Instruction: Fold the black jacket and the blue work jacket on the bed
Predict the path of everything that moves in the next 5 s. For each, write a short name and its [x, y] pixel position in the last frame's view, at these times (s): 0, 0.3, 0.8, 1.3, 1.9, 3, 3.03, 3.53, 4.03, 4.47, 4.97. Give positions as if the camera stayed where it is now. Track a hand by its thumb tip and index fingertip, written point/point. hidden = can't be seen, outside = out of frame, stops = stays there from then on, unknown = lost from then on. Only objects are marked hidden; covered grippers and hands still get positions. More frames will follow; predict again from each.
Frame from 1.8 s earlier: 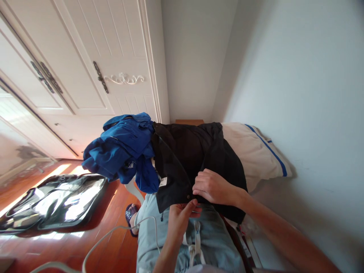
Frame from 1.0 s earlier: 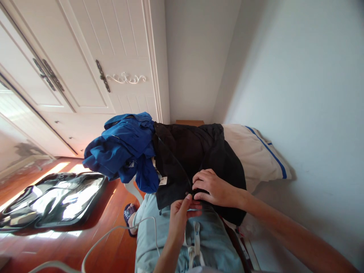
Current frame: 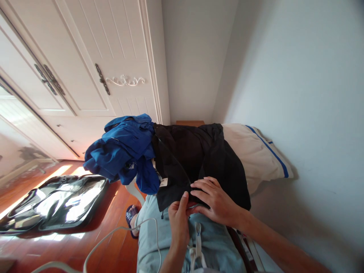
left hand: [188, 193]/[189, 202] [189, 191]/[194, 204] [191, 192]/[193, 206] [196, 195]/[199, 204] [197, 196]/[199, 201] [195, 195]/[197, 203] [195, 195]/[197, 204] [200, 198]/[203, 210] [201, 198]/[205, 211] [198, 201]/[200, 213] [189, 191]/[189, 193]
right hand: [193, 208]/[190, 194] [195, 198]/[194, 197] [194, 200]/[190, 186] [196, 202]/[191, 184] [195, 194]/[196, 194] [194, 193]/[194, 193] [194, 194]/[195, 194] [196, 174]/[196, 179] [192, 155]/[193, 160] [192, 158]/[191, 159] [199, 164]/[190, 159]

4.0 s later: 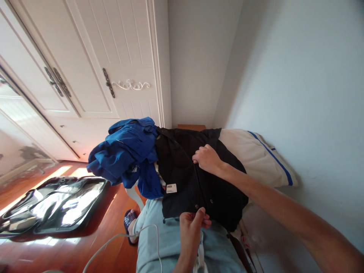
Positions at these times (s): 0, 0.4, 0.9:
left hand: [205, 204]/[209, 218] [202, 207]/[204, 219] [192, 196]/[192, 198]
right hand: [196, 160]/[197, 164] [195, 162]/[195, 163] [203, 169]/[194, 163]

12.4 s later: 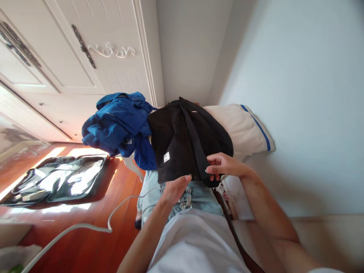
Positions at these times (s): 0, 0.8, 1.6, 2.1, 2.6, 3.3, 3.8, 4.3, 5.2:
black jacket: [189, 142] [192, 142] [191, 143] [192, 141] [192, 141] [190, 143] [188, 149] [185, 145] [183, 137]
left hand: [193, 176]/[191, 178] [200, 177]/[199, 180] [201, 176]/[201, 183] [201, 176]/[199, 193] [199, 178]/[194, 190] [195, 181]/[195, 194] [192, 187]/[191, 192] [179, 150]/[181, 148] [175, 107]/[174, 110]
right hand: [205, 173]/[208, 174] [203, 169]/[200, 170] [203, 173]/[200, 177] [201, 176]/[200, 182] [201, 179]/[198, 184] [196, 183]/[195, 191] [187, 135]/[187, 132] [184, 108]/[188, 105] [182, 105]/[183, 108]

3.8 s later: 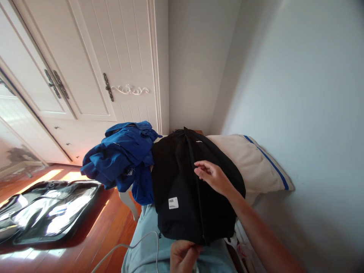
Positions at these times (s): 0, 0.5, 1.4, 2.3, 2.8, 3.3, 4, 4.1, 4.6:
black jacket: [195, 186] [191, 178] [188, 167] [190, 166] [191, 166] [190, 168] [191, 165] [192, 166] [189, 164]
left hand: [200, 242]/[199, 250] [186, 189]/[188, 184] [180, 135]/[180, 138] [180, 133]/[180, 135] [181, 133]/[180, 135] [182, 136]/[181, 138] [179, 130]/[179, 128] [180, 128]/[180, 126] [184, 129]/[183, 127]
right hand: [195, 170]/[193, 165] [190, 137]/[193, 134] [188, 134]/[189, 137] [187, 134]/[186, 134] [186, 135]/[184, 135] [185, 139]/[185, 142] [188, 128]/[189, 128] [187, 126]/[189, 126] [189, 128]/[189, 127]

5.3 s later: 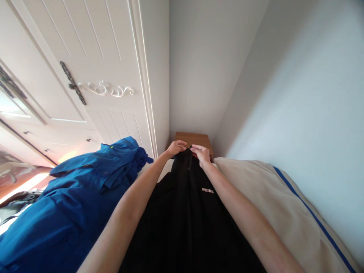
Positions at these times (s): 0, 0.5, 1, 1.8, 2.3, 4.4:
black jacket: [189, 217] [189, 217] [189, 216] [189, 216] [189, 219] outside
left hand: [187, 150]/[187, 145] [186, 150]/[188, 148] [187, 150]/[189, 148] [186, 154]/[188, 152] [185, 155]/[186, 151] [151, 159]/[147, 161]
right hand: [191, 148]/[191, 145] [190, 148]/[191, 146] [191, 150]/[192, 148] [191, 155]/[190, 153] [191, 157]/[189, 154] [255, 236]/[248, 220]

